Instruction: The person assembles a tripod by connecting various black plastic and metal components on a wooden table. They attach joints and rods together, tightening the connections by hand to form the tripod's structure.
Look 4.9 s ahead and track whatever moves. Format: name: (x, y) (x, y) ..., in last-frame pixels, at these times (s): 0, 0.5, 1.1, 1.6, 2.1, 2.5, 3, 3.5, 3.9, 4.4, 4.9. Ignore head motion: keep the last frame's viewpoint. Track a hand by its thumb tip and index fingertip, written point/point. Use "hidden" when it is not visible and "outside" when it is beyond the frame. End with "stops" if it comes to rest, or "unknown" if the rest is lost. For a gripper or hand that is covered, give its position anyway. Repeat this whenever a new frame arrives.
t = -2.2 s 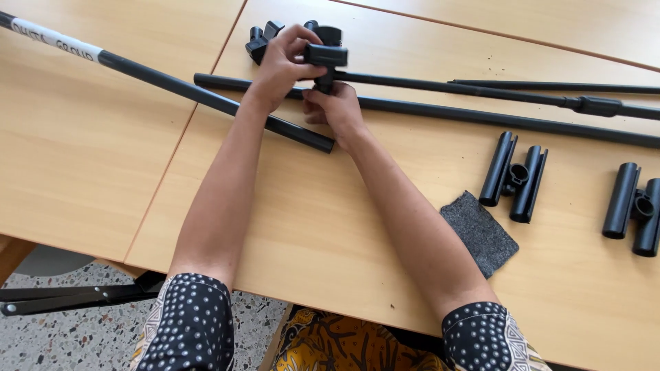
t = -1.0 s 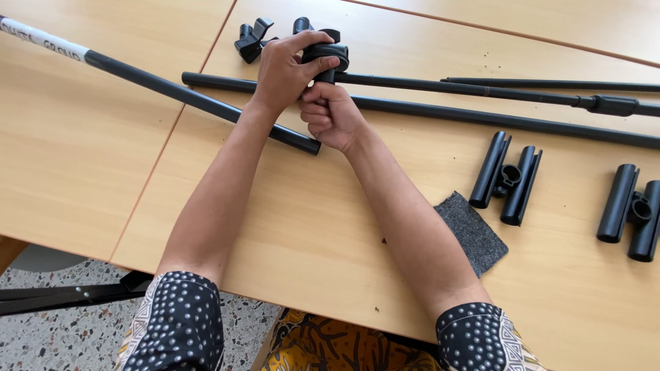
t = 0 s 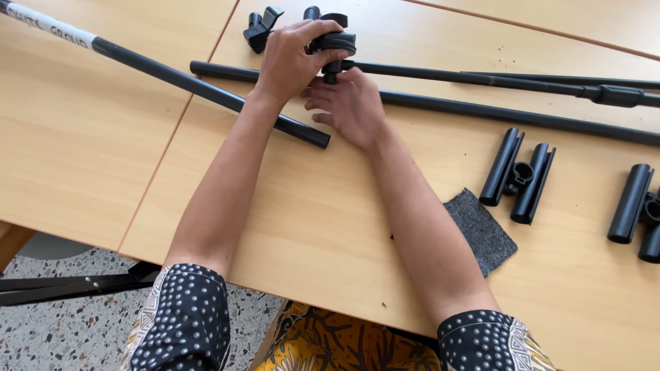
black telescopic boom rod with swivel clamp: (497, 81) (495, 79) (487, 81) (488, 84) (484, 85) (487, 83) (488, 87) stops
left hand: (348, 52)/(339, 30) (343, 51)/(337, 28) (322, 52)/(313, 30) (319, 54)/(312, 39) (316, 59)/(305, 36) (316, 53)/(308, 37) (317, 65)/(304, 42) (318, 63)/(305, 41) (320, 63)/(306, 42) stops
right hand: (338, 75)/(307, 87) (334, 78)/(323, 75) (344, 56)/(336, 65) (342, 61)/(334, 64) (341, 61)/(335, 66) (320, 74)/(308, 78) (309, 83)/(306, 81) (315, 91)/(311, 76) (318, 80)/(314, 76) (312, 83)/(316, 72) (313, 82)/(317, 76)

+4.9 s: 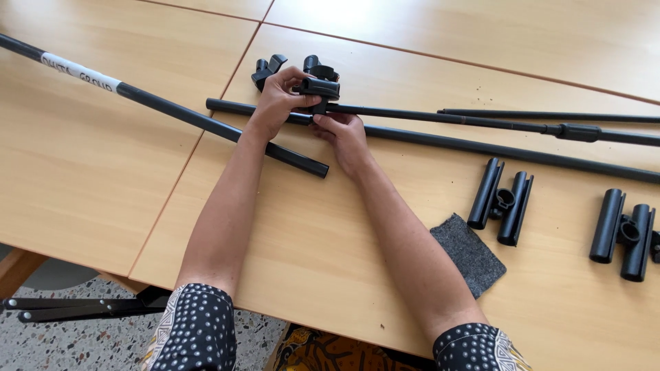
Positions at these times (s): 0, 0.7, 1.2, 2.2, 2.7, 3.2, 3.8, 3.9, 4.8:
left hand: (321, 100)/(309, 85) (318, 97)/(312, 85) (310, 102)/(308, 81) (306, 100)/(305, 91) (308, 102)/(306, 95) (309, 104)/(305, 95) (309, 105)/(318, 100) (313, 113)/(320, 102) (306, 76)/(321, 95)
right hand: (316, 116)/(319, 110) (335, 102)/(329, 108) (318, 109)/(323, 107) (330, 108)/(331, 106) (334, 111)/(335, 102) (328, 107)/(330, 103) (351, 104)/(353, 111) (352, 106)/(359, 115) (315, 98)/(316, 98)

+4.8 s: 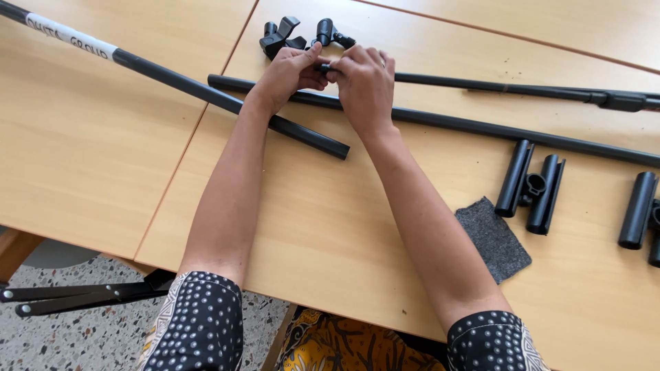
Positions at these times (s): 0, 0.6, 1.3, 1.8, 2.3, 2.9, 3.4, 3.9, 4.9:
black telescopic boom rod with swivel clamp: (499, 88) (493, 76) (494, 75) (497, 81) (497, 83) (493, 86) (493, 87) (492, 91) (498, 82)
left hand: (322, 44)/(337, 66) (326, 47)/(321, 78) (338, 50)/(309, 75) (322, 48)/(324, 52) (334, 65)/(336, 72) (322, 71)/(337, 73) (328, 79)/(322, 70) (319, 76)/(317, 76) (322, 82)/(327, 72)
right hand: (330, 69)/(332, 70) (337, 45)/(340, 52) (356, 68)/(347, 50) (343, 79)/(350, 69) (342, 83)/(345, 71) (341, 82)/(347, 72) (342, 82)/(345, 77) (338, 91)/(341, 82) (334, 85)/(333, 68)

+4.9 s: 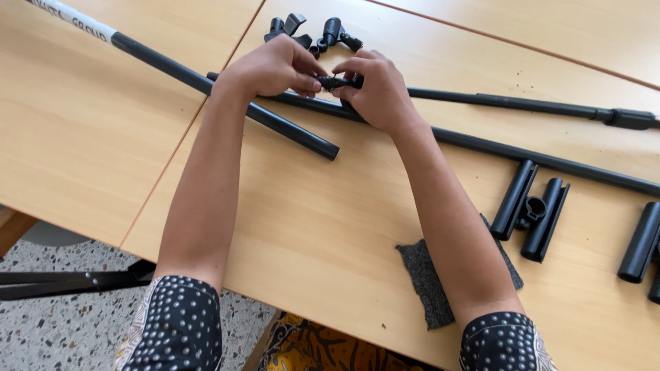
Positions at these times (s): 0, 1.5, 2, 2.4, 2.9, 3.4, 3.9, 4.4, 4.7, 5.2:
left hand: (321, 89)/(328, 79) (328, 73)/(315, 96) (326, 78)/(320, 103) (331, 69)/(316, 96) (331, 67)/(318, 93) (331, 71)/(306, 90) (329, 68)/(315, 96) (324, 73)/(316, 99) (325, 71)/(316, 96) (344, 71)/(334, 100)
right hand: (334, 92)/(334, 75) (339, 75)/(338, 82) (356, 44)/(354, 40) (328, 87)/(329, 86) (350, 78)/(338, 82) (337, 83)/(340, 87) (342, 75)/(328, 76) (341, 76)/(337, 78) (341, 74)/(334, 79) (371, 23)/(365, 18)

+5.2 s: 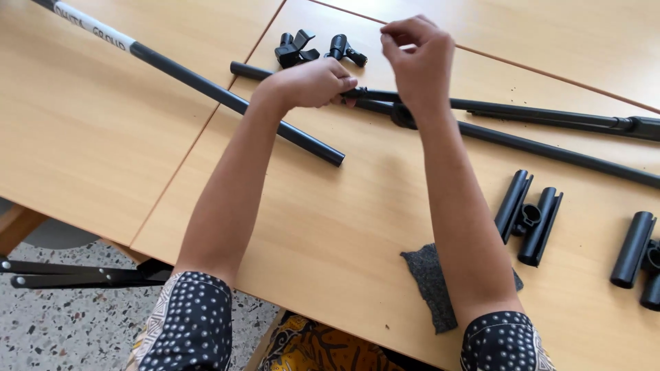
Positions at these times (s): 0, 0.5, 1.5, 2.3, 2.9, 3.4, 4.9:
black telescopic boom rod with swivel clamp: (514, 110) (516, 106) (506, 94) (496, 92) (497, 94) (492, 98) (500, 101)
long plain black tube: (458, 128) (458, 128) (458, 128) (435, 143) (443, 148) stops
left hand: (356, 80)/(346, 107) (352, 74)/(346, 104) (339, 57)/(321, 76) (336, 52)/(337, 81) (335, 55)/(326, 79) (334, 62)/(327, 83) (343, 82)/(335, 86)
right hand: (382, 37)/(378, 31) (352, 88)/(351, 91) (340, 106)/(343, 105) (357, 133)/(349, 117) (372, 120)/(368, 127) (374, 104)/(360, 116) (352, 83)/(353, 72)

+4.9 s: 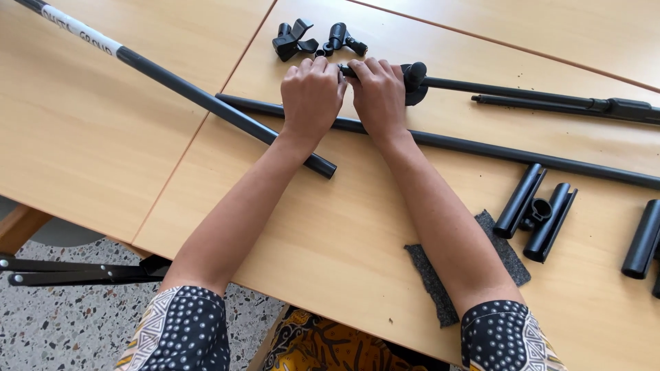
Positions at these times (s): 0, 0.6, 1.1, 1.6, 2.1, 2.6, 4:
black telescopic boom rod with swivel clamp: (501, 92) (502, 96) (494, 99) (490, 100) (491, 96) (490, 98) (502, 105)
left hand: (340, 75)/(332, 79) (348, 83)/(327, 70) (334, 82)/(318, 77) (321, 81)/(319, 73) (321, 85)/(317, 74) (325, 78)/(328, 69) (327, 91)/(329, 77)
right hand: (350, 76)/(350, 64) (353, 78)/(348, 69) (340, 87)/(345, 78) (342, 90)/(348, 78) (344, 85)/(349, 70) (348, 78)/(339, 74) (326, 80)/(339, 74)

